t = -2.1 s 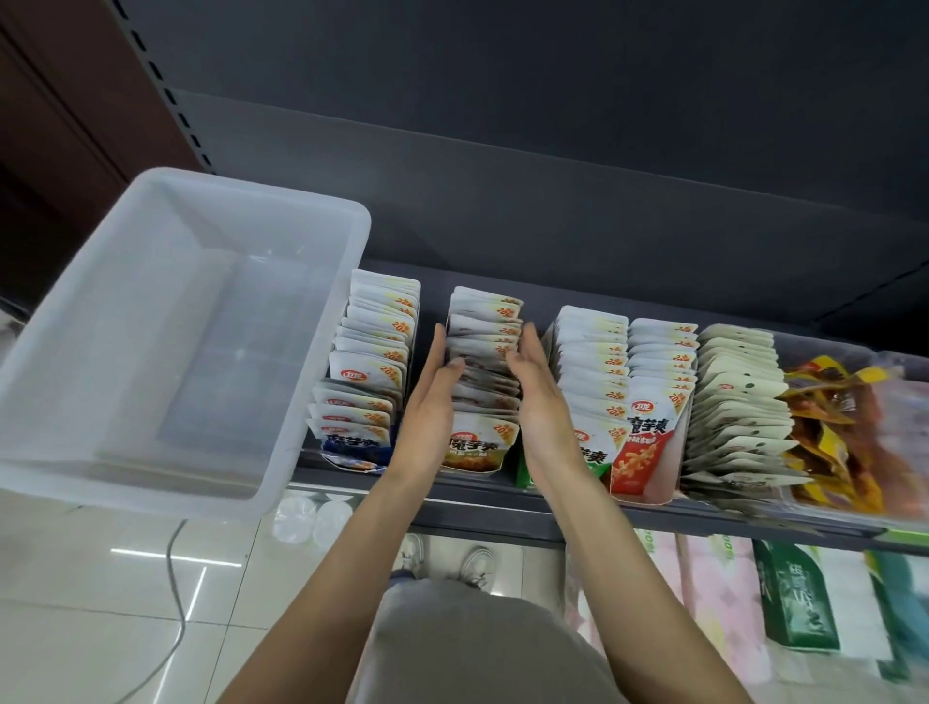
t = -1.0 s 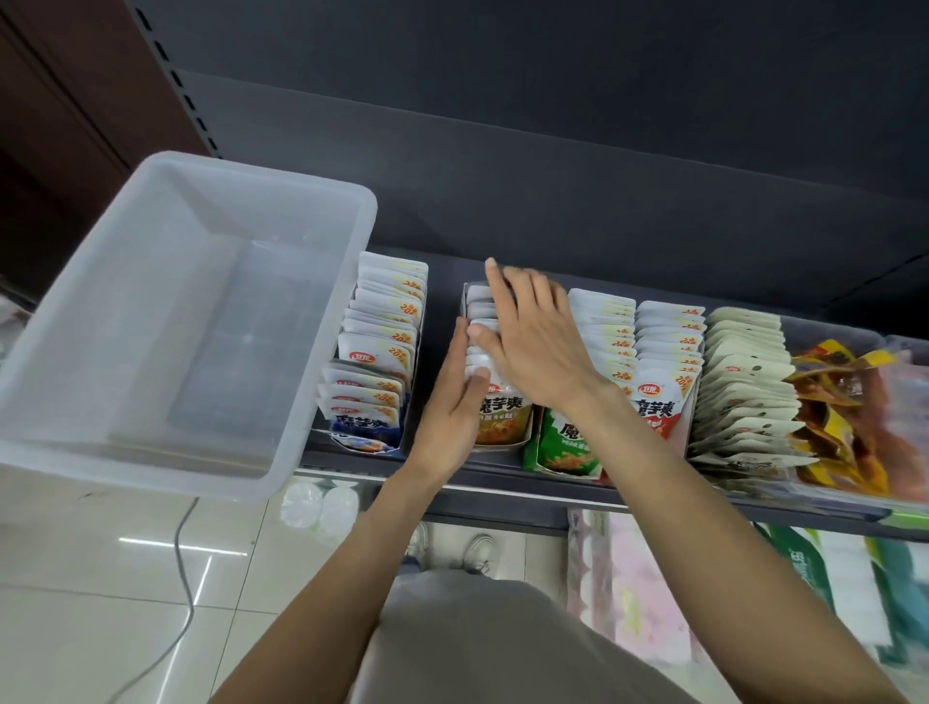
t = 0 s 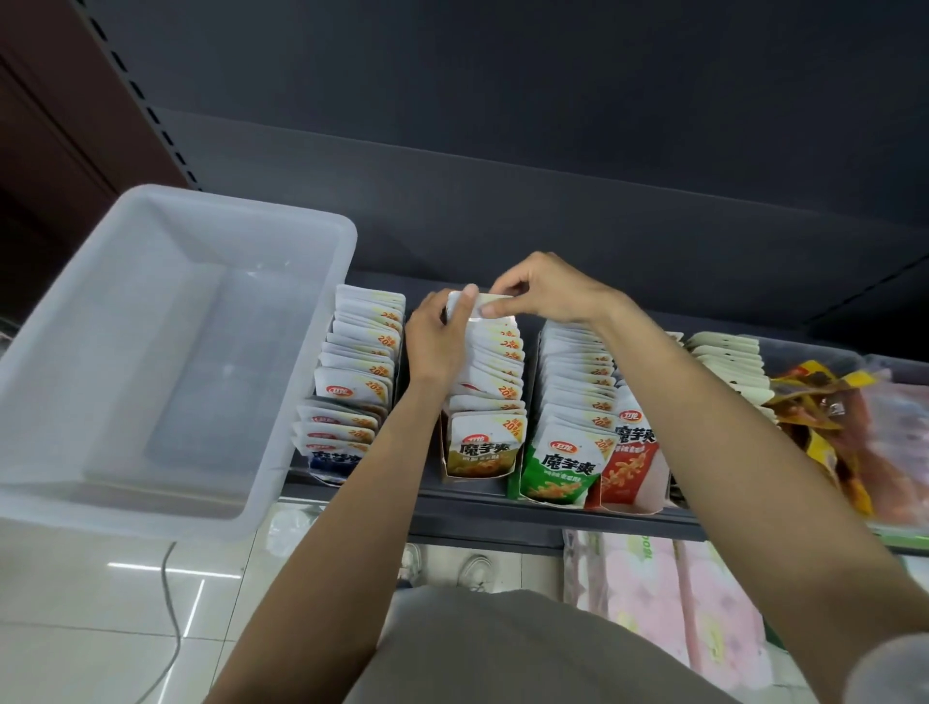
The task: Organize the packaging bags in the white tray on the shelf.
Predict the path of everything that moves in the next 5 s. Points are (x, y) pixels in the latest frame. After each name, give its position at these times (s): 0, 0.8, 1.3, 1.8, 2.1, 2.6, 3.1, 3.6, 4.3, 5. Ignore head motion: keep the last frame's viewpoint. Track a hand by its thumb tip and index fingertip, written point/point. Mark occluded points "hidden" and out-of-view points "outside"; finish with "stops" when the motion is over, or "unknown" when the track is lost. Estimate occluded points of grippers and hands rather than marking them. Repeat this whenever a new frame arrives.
row of brown-and-white snack packets: (485, 383) (481, 382) (467, 391) (467, 386) (471, 386) (468, 385) (466, 388) stops
left hand: (471, 290)/(472, 307) (478, 396)/(449, 351) (439, 381)/(424, 347) (455, 373)/(436, 335) (450, 364)/(442, 332) (443, 360)/(433, 331) (423, 379)/(423, 354) (452, 391)/(431, 355) (419, 401)/(422, 370) (458, 393)/(455, 387)
right hand: (480, 312)/(483, 314) (487, 371)/(514, 314) (462, 411)/(491, 332) (485, 380)/(503, 356) (485, 355)/(522, 332) (492, 354)/(499, 330) (496, 397)/(509, 359) (486, 411)/(502, 369) (475, 429)/(474, 388) (495, 454)/(479, 430)

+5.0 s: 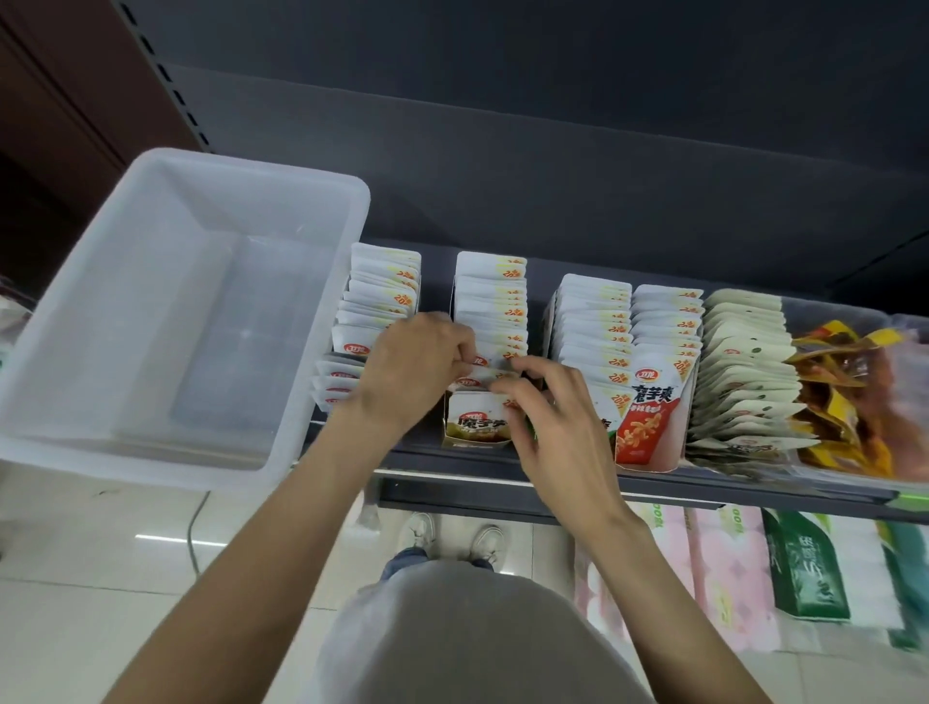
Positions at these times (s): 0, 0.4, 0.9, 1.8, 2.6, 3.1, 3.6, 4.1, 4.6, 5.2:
row of brown-and-white snack packets: (488, 350) (488, 347) (488, 347) (496, 357) (507, 353) stops
left hand: (474, 349)/(471, 343) (478, 333)/(486, 321) (480, 336)/(453, 301) (479, 334)/(461, 299) (493, 339)/(477, 299) (362, 287)/(380, 266) (366, 281)/(372, 262) (365, 281)/(368, 279) (353, 254)/(353, 214) (325, 318)/(342, 290)
right hand: (512, 409)/(496, 384) (513, 392)/(514, 342) (507, 340)/(523, 314) (516, 340)/(541, 312) (497, 333)/(537, 289) (426, 294)/(412, 268) (397, 267)/(390, 242) (407, 300)/(393, 255) (394, 284)/(396, 246) (386, 319)/(392, 315)

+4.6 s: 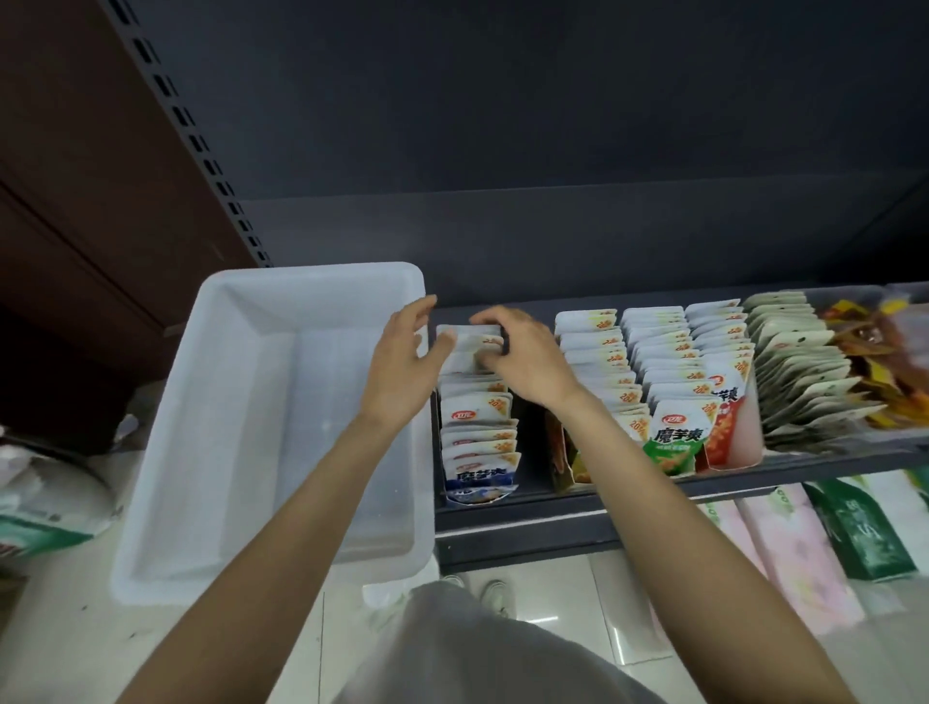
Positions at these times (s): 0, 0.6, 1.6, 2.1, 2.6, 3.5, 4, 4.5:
row of blue-and-white snack packets: (476, 411) (480, 412) (505, 397) (502, 393) (497, 412) stops
left hand: (451, 333)/(438, 298) (451, 395)/(454, 366) (484, 442)/(461, 401) (478, 371)/(456, 344) (472, 369)/(450, 339) (455, 325)/(475, 335) (465, 362)/(468, 342) (465, 334)/(473, 337)
right hand: (480, 351)/(473, 317) (488, 383)/(491, 379) (530, 440)/(549, 393) (518, 373)/(532, 346) (508, 370)/(523, 338) (508, 316)/(493, 327) (510, 354)/(510, 333) (505, 350)/(517, 318)

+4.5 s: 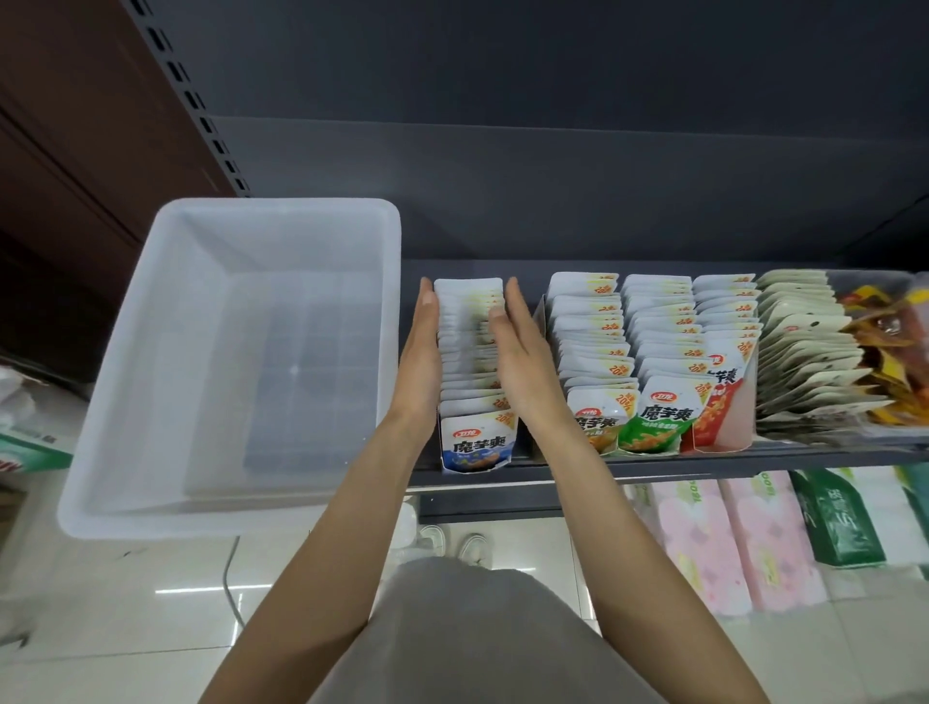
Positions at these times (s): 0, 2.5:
row of blue-and-white snack packets: (473, 373) (503, 379)
left hand: (447, 287)/(461, 291) (466, 339)/(452, 300)
right hand: (491, 308)/(509, 274) (544, 387)/(548, 342)

